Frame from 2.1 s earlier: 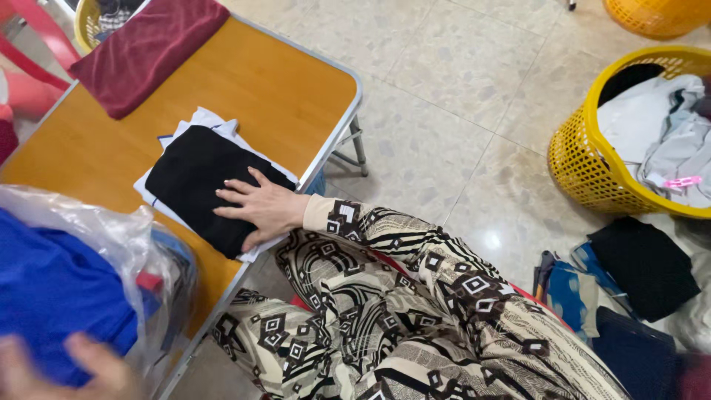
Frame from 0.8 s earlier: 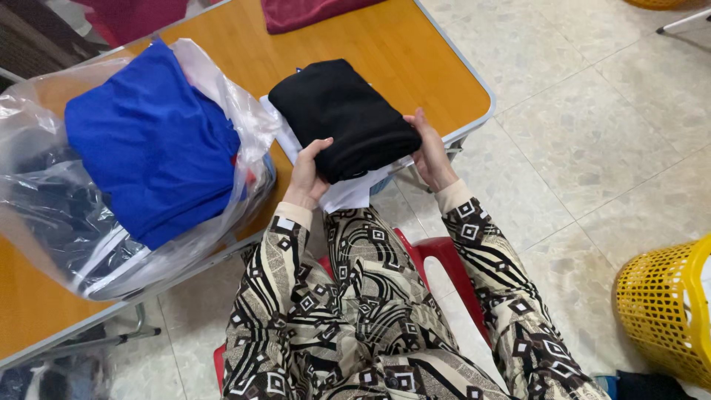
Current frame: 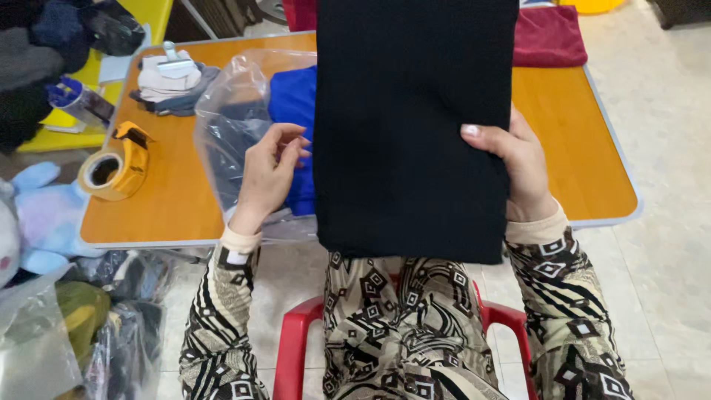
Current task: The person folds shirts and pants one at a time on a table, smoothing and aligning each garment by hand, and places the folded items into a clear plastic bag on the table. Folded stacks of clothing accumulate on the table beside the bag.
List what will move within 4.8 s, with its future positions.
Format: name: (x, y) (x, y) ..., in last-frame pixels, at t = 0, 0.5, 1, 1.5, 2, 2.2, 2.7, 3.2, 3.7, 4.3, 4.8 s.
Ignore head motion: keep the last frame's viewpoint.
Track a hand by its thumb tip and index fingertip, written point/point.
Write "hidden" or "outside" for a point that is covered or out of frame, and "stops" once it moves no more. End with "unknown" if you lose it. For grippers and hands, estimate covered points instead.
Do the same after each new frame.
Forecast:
folded plain black garment: (413, 128) (315, 149) (296, 175) (263, 152) (248, 156) (250, 155) (244, 166) stops
white shirt with blue piping: (455, 158) (455, 158) (455, 158) (455, 158) (455, 158) (455, 158) (455, 158) (453, 187) (462, 184) (511, 224) (341, 128)
clear plastic bag: (250, 144) (277, 164) (292, 142) (301, 152) (315, 149) (320, 155) (304, 149) stops
left hand: (295, 143)/(304, 132) (231, 181)/(224, 162) (207, 189)/(202, 180) (180, 189)/(174, 176) (295, 174)/(290, 147) (291, 176)/(284, 145) (339, 220)/(330, 197) (428, 211)/(425, 201) (448, 209)/(449, 203) (470, 232)/(469, 187) (311, 170)/(289, 130)
right hand: (470, 135)/(463, 92) (341, 143)/(340, 103) (311, 141)/(297, 126) (274, 139)/(268, 124) (307, 187)/(296, 151) (327, 181)/(307, 149) (468, 170)/(485, 146) (483, 205)/(497, 199) (484, 203)/(491, 194) (543, 224)/(533, 213) (386, 137)/(375, 107)

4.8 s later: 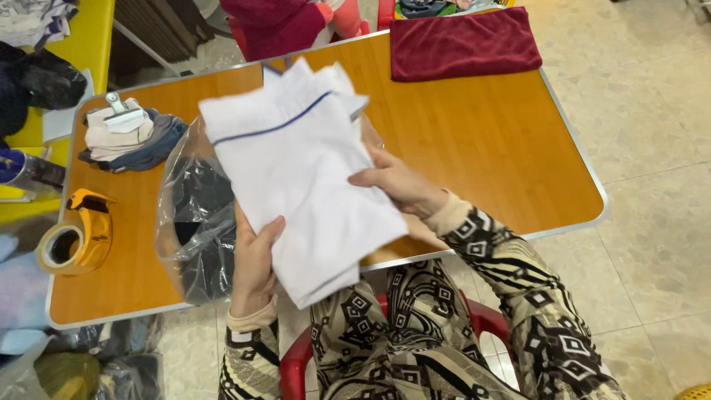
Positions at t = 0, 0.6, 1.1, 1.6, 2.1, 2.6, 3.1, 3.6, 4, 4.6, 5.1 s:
white shirt with blue piping: (306, 178) (473, 171) (496, 169) (502, 164) stops
royal blue shirt: (296, 171) (296, 171) (296, 171) (296, 171) (296, 171) (302, 173) (302, 160) (296, 158) (299, 176) (405, 266) (548, 120)
clear plastic bag: (206, 217) (206, 217) (206, 217) (206, 217) (268, 197) stops
left hand: (282, 226)/(253, 185) (442, 227)/(417, 170) (477, 231)/(452, 188) (334, 236)/(334, 222) (293, 244)/(274, 217) (332, 253)/(342, 209) (314, 219)/(312, 196) (303, 222)/(303, 184) (339, 274)/(343, 263) (390, 297)/(392, 248) (507, 149)/(517, 132)
right hand: (352, 180)/(337, 147) (524, 184)/(516, 138) (529, 192)/(547, 152) (379, 241)/(360, 220) (370, 269)/(370, 252) (375, 253)/(371, 240) (379, 238)/(362, 216) (355, 226)/(338, 204) (320, 211)/(315, 194) (477, 283)/(469, 245) (604, 167)/(600, 138)

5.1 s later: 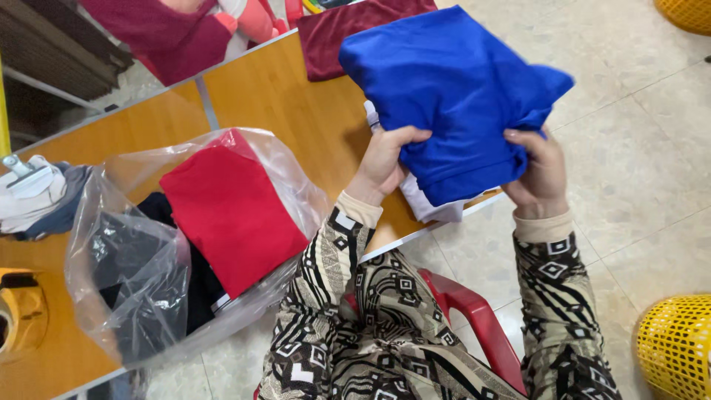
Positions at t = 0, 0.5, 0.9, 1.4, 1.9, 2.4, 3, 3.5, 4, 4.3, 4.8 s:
royal blue shirt: (453, 100) (430, 141) stops
folded red shirt: (233, 213) (233, 213) (233, 213) (220, 213) (235, 248) (381, 221) (430, 144) (437, 136) stops
folded light grey garment: hidden hidden hidden (238, 211) (238, 211) (238, 211) (238, 211) (238, 211) (251, 216) (249, 213) (240, 198)
left hand: (422, 136)/(429, 116) (421, 234)/(407, 195) (257, 288)/(227, 253) (270, 281)/(222, 253) (171, 318)/(231, 267) (368, 258)/(365, 226) (414, 174)/(387, 151) (357, 291)/(358, 273) (255, 273)/(239, 253) (249, 254)/(258, 243) (230, 241)/(239, 229)
right hand: (512, 137)/(504, 108) (477, 185)/(516, 157) (303, 245)/(293, 205) (274, 230)/(275, 207) (287, 239)/(268, 196) (459, 245)/(444, 189) (459, 171)/(476, 145) (406, 191)/(410, 161) (312, 266)/(313, 249) (311, 269)/(307, 256) (301, 229)/(279, 233)

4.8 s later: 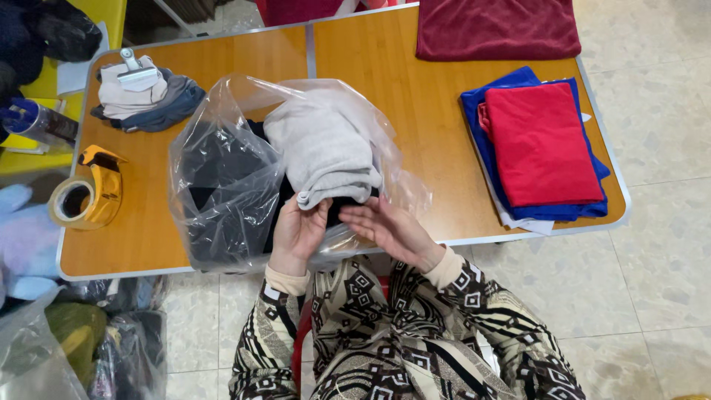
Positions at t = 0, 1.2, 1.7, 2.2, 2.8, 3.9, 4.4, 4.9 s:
folded plain black garment: (228, 194) (228, 194) (228, 194) (228, 194) (228, 194) (232, 184) (238, 187) (355, 247)
folded light grey garment: (324, 150) (504, 152) (439, 169) (465, 170) (470, 167) stops
clear plastic bag: (289, 176) (289, 176) (289, 176) (289, 176) (289, 176) (276, 163) (265, 178) (268, 180)
left hand: (304, 188)/(315, 179) (469, 181)/(433, 140) (437, 226)/(419, 192) (472, 247)/(462, 207) (314, 214)/(309, 190) (265, 228)/(243, 206) (223, 254)/(194, 235) (319, 268)/(331, 240)
right hand: (382, 196)/(355, 194) (532, 188)/(543, 154) (463, 184)/(480, 146) (499, 180)/(501, 150) (379, 228)/(360, 209) (282, 191)/(283, 186) (279, 163)/(267, 165) (430, 247)/(404, 209)

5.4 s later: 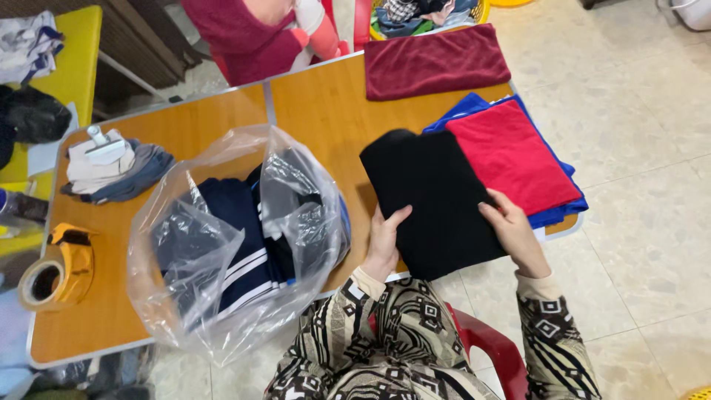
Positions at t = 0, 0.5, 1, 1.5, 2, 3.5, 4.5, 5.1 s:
folded plain black garment: (433, 202) (391, 199) (412, 191) stops
navy garments with white stripes: (228, 244) (228, 244) (228, 244) (228, 244) (228, 244) (226, 236) (251, 237) (232, 254)
clear plastic bag: (239, 242) (239, 242) (239, 242) (245, 230) (245, 228) (206, 241) (231, 236) (245, 234)
left hand: (408, 210)/(405, 193) (371, 201)/(352, 189) (400, 260)/(389, 225) (244, 273)/(213, 254) (234, 274)/(218, 255) (222, 300)/(210, 290) (222, 316)/(278, 302) (186, 290)/(175, 283)
right hand: (479, 204)/(476, 189) (428, 206)/(434, 186) (440, 201)/(452, 177) (308, 255)/(302, 231) (317, 248)/(292, 228) (253, 231)/(251, 232) (292, 222)/(286, 225) (245, 239)/(239, 239)

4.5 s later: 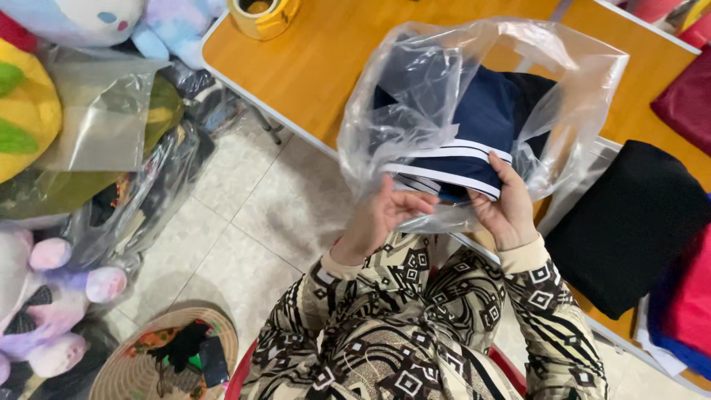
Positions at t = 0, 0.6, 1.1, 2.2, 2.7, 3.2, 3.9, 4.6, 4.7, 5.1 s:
navy garments with white stripes: (455, 133) (416, 129) (405, 141) (399, 124) (479, 210) (607, 301) (693, 285) (708, 293) stops
clear plastic bag: (478, 122) (442, 128) (431, 85) stops
left hand: (386, 173)/(429, 206) (355, 120)/(347, 105) (362, 131)/(362, 116) (346, 94)/(359, 92) (418, 141)/(435, 139) (552, 228)/(565, 241) (709, 199)/(704, 214) (612, 175)/(645, 145) (585, 179)/(608, 147) (534, 166)/(523, 142)
right hand: (494, 154)/(482, 151) (446, 129)/(437, 123) (426, 159)/(441, 149) (424, 117)/(396, 120) (528, 300)/(532, 238) (658, 366)/(680, 334) (703, 308)/outside (658, 259)/(675, 249) (592, 242)/(638, 235) (567, 217)/(622, 201)

